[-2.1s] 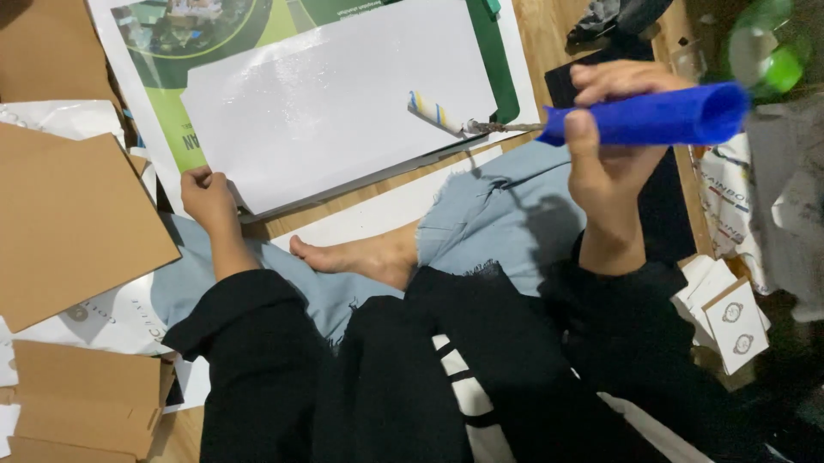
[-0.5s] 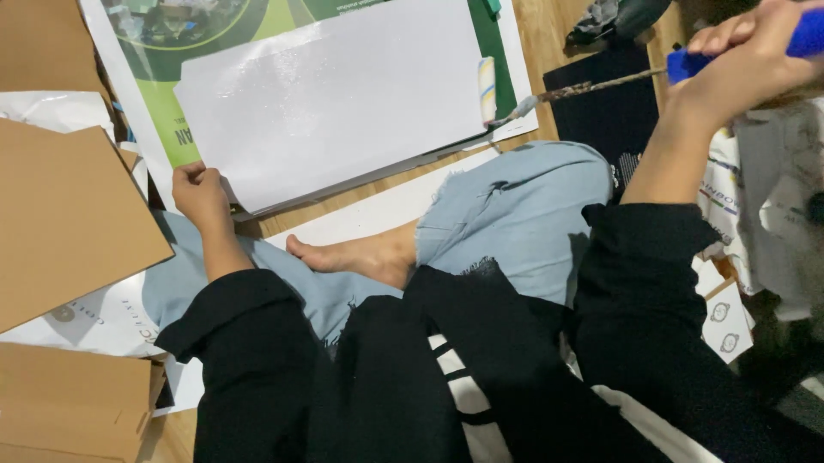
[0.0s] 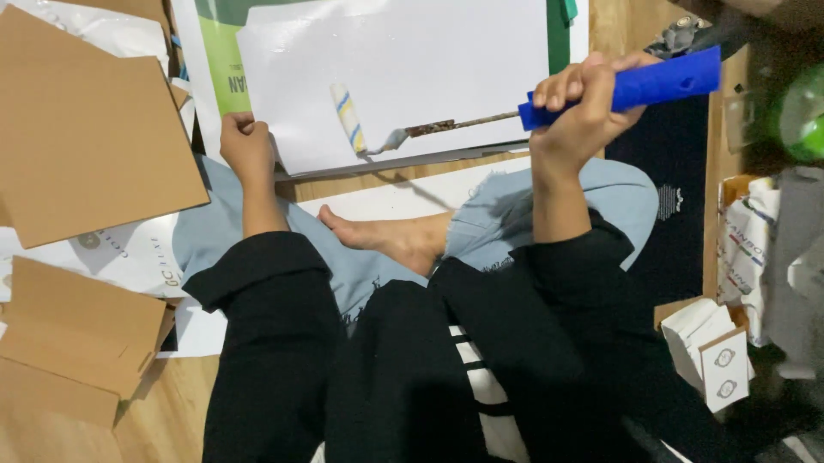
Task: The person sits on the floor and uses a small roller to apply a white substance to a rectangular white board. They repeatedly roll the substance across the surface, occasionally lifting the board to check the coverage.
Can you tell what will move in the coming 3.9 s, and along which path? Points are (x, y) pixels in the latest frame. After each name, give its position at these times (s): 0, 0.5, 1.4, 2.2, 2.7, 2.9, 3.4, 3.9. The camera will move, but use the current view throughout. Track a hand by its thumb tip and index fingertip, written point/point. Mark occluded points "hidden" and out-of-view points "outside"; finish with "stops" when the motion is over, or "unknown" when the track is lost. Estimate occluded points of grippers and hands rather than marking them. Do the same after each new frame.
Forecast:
small paint roller with blue handle: (534, 114) (536, 131) (372, 141) (600, 17) (516, 60) (473, 69) (711, 27) (668, 47)
white sheet with notched corners: (393, 77) (392, 75) (392, 78) (396, 81) (401, 76) (410, 78) (413, 77) (427, 79)
left hand: (254, 131)/(253, 121) (246, 132)/(260, 114) (264, 143)/(261, 134) (272, 147)/(254, 130) (273, 142)/(253, 133) (272, 141)/(253, 133) (276, 142)/(253, 133) (252, 112)/(236, 107)
right hand: (598, 62)/(626, 60) (603, 78)/(621, 87) (399, 169)/(425, 170) (734, 10)/(692, 46) (546, 93)/(558, 91) (487, 88)/(488, 91) (799, 56)/(781, 44) (730, 82)/(684, 76)

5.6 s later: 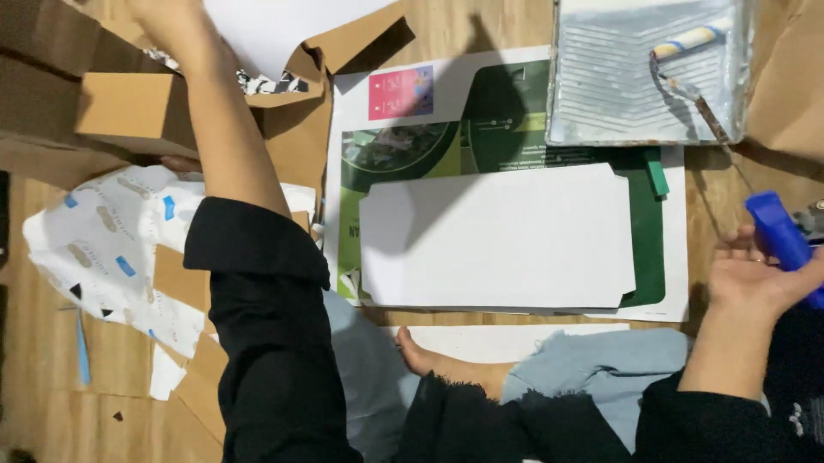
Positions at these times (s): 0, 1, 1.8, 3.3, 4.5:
small paint roller with blue handle: (760, 206) (737, 199) (635, 114) (724, 328) (448, 246)
white sheet with notched corners: (286, 23) (297, 127) (297, 127) hidden hidden
left hand: (181, 0)/outside (373, 248)/(342, 242) (422, 279)/(371, 244) (409, 260)/(378, 237) (313, 251)/(351, 244)
right hand: outside/(777, 248) (804, 251)/(744, 230) (628, 137)/(631, 127) outside (468, 209)/(481, 220)

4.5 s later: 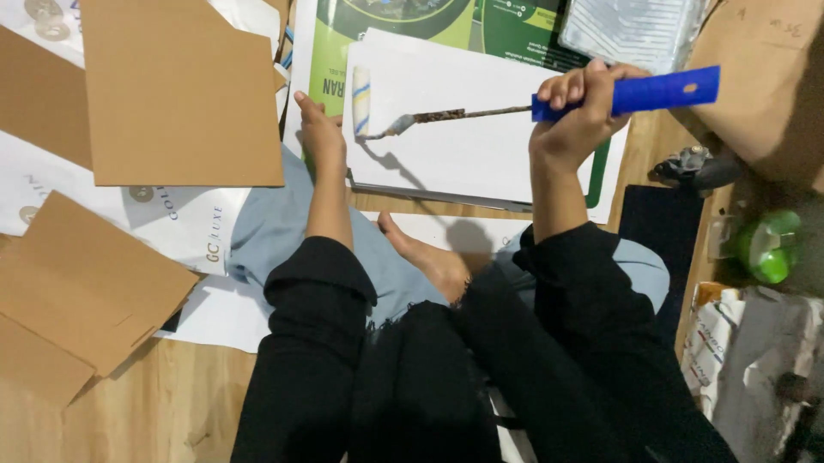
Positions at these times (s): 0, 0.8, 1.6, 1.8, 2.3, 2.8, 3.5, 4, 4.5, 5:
small paint roller with blue handle: (541, 108) (485, 130) (535, 142) (544, 160) (566, 152) (597, 188) (648, 205) (659, 184) (697, 166) (708, 204)
left hand: (295, 98)/(328, 107) (299, 122)/(332, 118) (303, 119)/(329, 117) (307, 118)/(330, 120) (335, 119)/(339, 116) (343, 124)/(339, 116) stops
right hand: (591, 66)/(610, 79) (524, 163)/(531, 171) (566, 159)/(555, 186) (575, 174)/(568, 198) (591, 170)/(572, 192) (613, 206)/(610, 221) (659, 217)/(654, 236) (664, 206)/(653, 220) (699, 193)/(710, 204) (736, 217)/(738, 230)

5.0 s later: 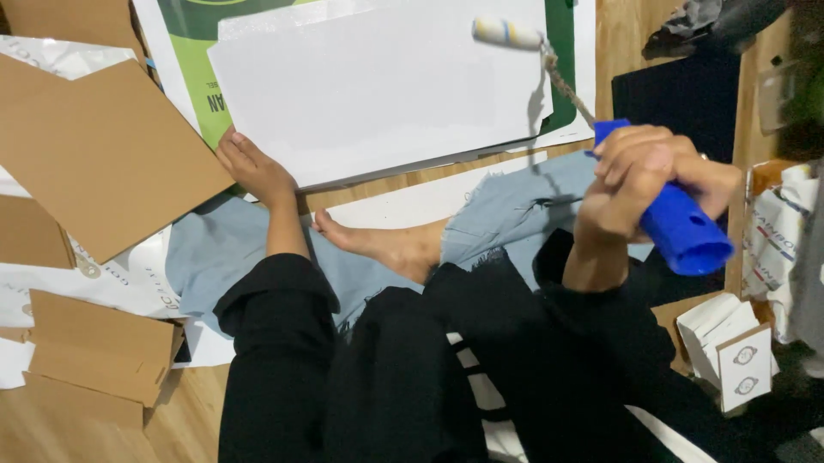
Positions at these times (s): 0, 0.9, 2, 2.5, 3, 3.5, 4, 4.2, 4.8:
small paint roller with blue handle: (609, 134) (634, 138) (247, 166) (232, 217) (227, 219) (254, 129) (257, 281) (253, 279) (282, 267)
left hand: (232, 138)/(235, 126) (233, 134)/(236, 123) (216, 156)/(188, 145) (215, 193)/(205, 167) (224, 183)/(256, 166) (150, 187)/(201, 159) (142, 191)/(183, 155) (150, 185)/(189, 151) (169, 171)/(213, 143)
right hand: (649, 144)/(653, 162) (710, 164)/(690, 185) (294, 191)/(306, 194) (264, 238)/(284, 250) (256, 237)/(276, 244) (299, 106)/(315, 129) (293, 326)/(313, 328) (284, 316)/(304, 318) (314, 316)/(340, 317)

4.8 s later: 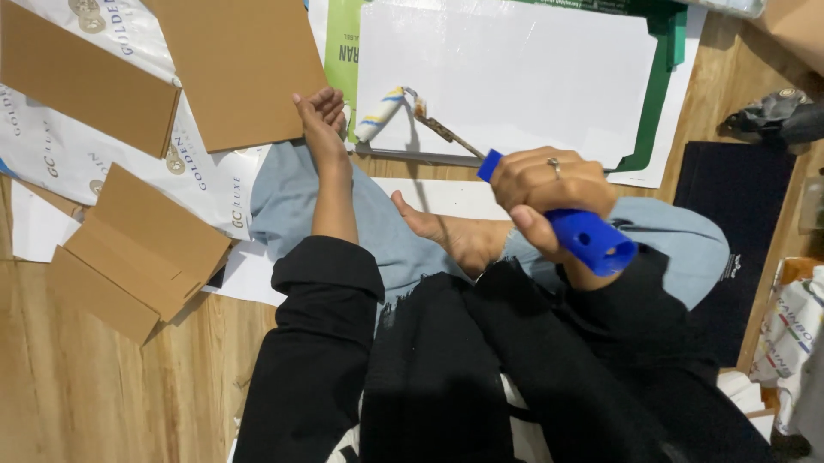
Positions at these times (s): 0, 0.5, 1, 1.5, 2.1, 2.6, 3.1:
small paint roller with blue handle: (492, 166) (569, 184) (602, 221) (589, 207) (634, 150) outside outside
left hand: (292, 99)/(331, 90) (311, 98)/(345, 93) (314, 96)/(345, 92) (318, 94)/(346, 92) (329, 93)/(353, 95) (344, 95)/(355, 98) (342, 95)/(353, 104)
right hand: (512, 214)/(521, 226) (611, 224)/(615, 228) (643, 256)/(662, 264) (643, 238)/(658, 246) (723, 115)/(744, 110) outside outside

